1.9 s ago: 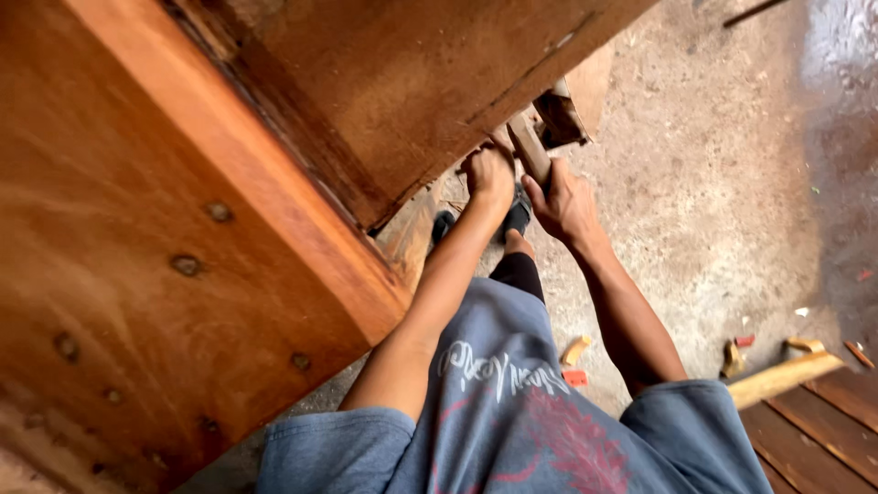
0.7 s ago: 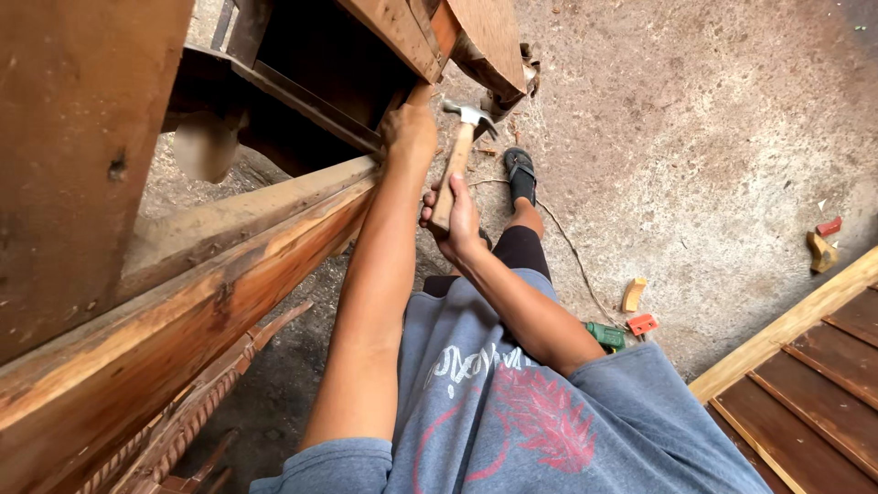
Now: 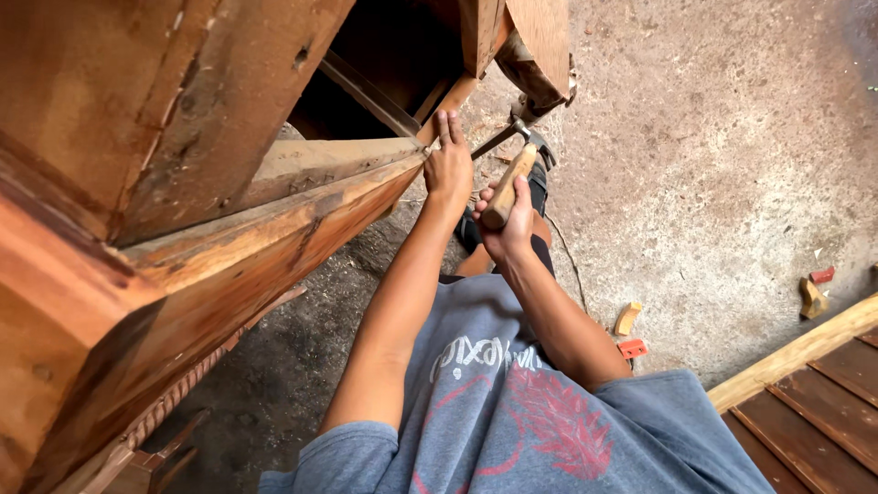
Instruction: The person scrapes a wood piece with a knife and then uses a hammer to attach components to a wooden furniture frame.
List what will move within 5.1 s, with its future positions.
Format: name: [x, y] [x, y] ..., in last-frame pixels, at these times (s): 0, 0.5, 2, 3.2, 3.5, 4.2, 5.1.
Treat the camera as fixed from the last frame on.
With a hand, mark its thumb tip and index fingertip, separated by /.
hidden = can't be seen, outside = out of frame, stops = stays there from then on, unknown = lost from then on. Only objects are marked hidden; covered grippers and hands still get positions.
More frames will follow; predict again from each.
claw hammer with wooden handle: [514, 176] [495, 140] [553, 222] [571, 218] [548, 229] [537, 228] [533, 235]
left hand: [451, 153]/[445, 108] [465, 156]/[441, 107] [444, 155]/[430, 118] [428, 170]/[408, 126] [422, 167]/[409, 123] [422, 168]/[412, 132] [421, 169]/[411, 136]
right hand: [521, 175]/[493, 183] [512, 150]/[486, 165] [550, 252]/[564, 257] [566, 242]/[572, 252] [545, 254]/[553, 265] [533, 253]/[538, 262] [530, 260]/[537, 269]

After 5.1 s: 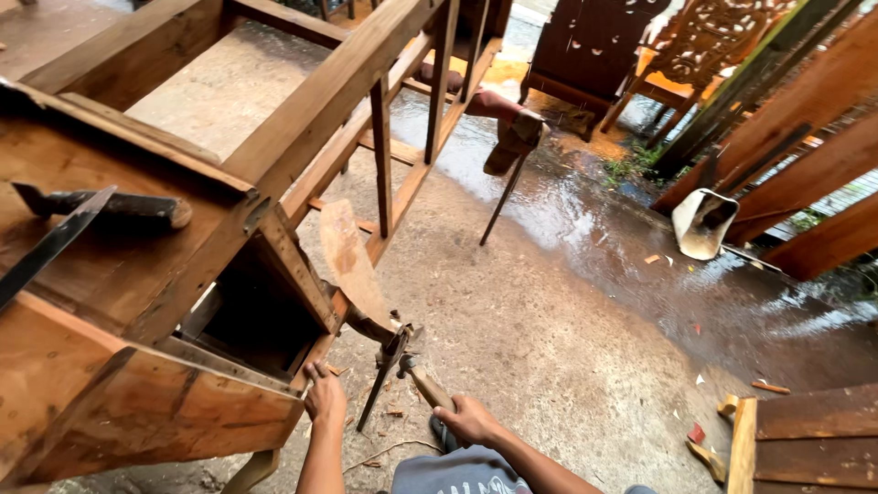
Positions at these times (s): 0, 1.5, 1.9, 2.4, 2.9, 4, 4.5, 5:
left hand: [325, 379]/[311, 355] [325, 377]/[313, 353] [325, 376]/[313, 352] [336, 376]/[316, 353] [332, 375]/[316, 352] [333, 374]/[317, 349] [338, 363]/[323, 337] [332, 367]/[318, 343]

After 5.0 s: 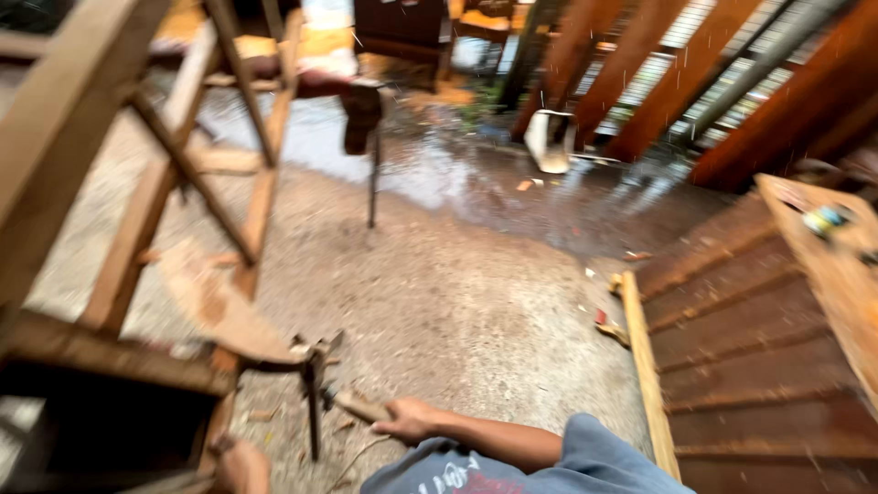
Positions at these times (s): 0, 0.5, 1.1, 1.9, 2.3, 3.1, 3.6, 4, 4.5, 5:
claw hammer with wooden handle: [362, 409] [348, 417] [344, 425] [343, 425] [337, 405] [315, 394] [243, 397] [223, 388] [239, 394] [214, 400]
left hand: [249, 436]/[223, 418] [243, 460]/[218, 445] [250, 463]/[225, 446] [249, 463]/[226, 445] [327, 433]/[335, 432] [275, 450]/[259, 440] [248, 425]/[215, 416] [214, 425]/[199, 435] [251, 433]/[214, 418] [241, 453]/[201, 436]
right hand: [373, 430]/[388, 426] [363, 432]/[379, 430] [359, 438]/[378, 439] [359, 438]/[380, 437] [354, 431]/[360, 429] [336, 419]/[341, 405] [273, 412]/[281, 390] [250, 405]/[260, 384] [266, 406]/[273, 383] [250, 414]/[249, 395]

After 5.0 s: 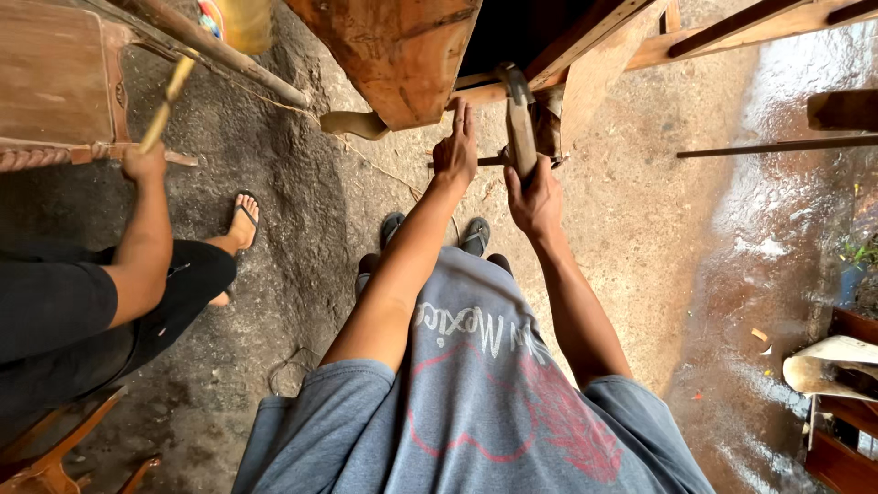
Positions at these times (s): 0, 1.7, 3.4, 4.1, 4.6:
claw hammer with wooden handle: [520, 126] [514, 188] outside outside outside
long dark flat steel knife: hidden hidden hidden outside [599, 161]
left hand: [449, 147]/[462, 103] [465, 158]/[487, 117] outside unknown
right hand: [508, 168]/[525, 159] [530, 188]/[501, 184] unknown

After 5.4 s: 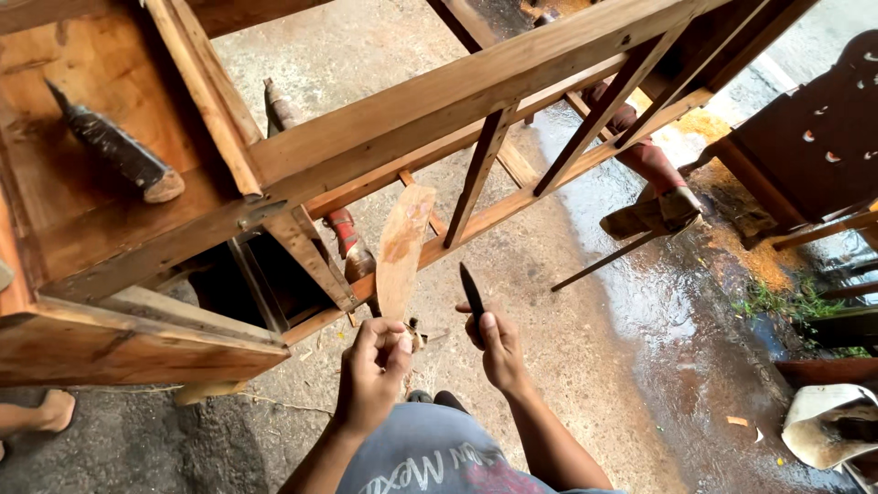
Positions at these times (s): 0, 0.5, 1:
long dark flat steel knife: [473, 298] [443, 316] [325, 410]
left hand: [406, 344]/[402, 336] [338, 352]/[342, 374] [246, 418]/[288, 405]
right hand: [487, 315]/[462, 308] [446, 332]/[436, 330] [342, 420]/[303, 433]

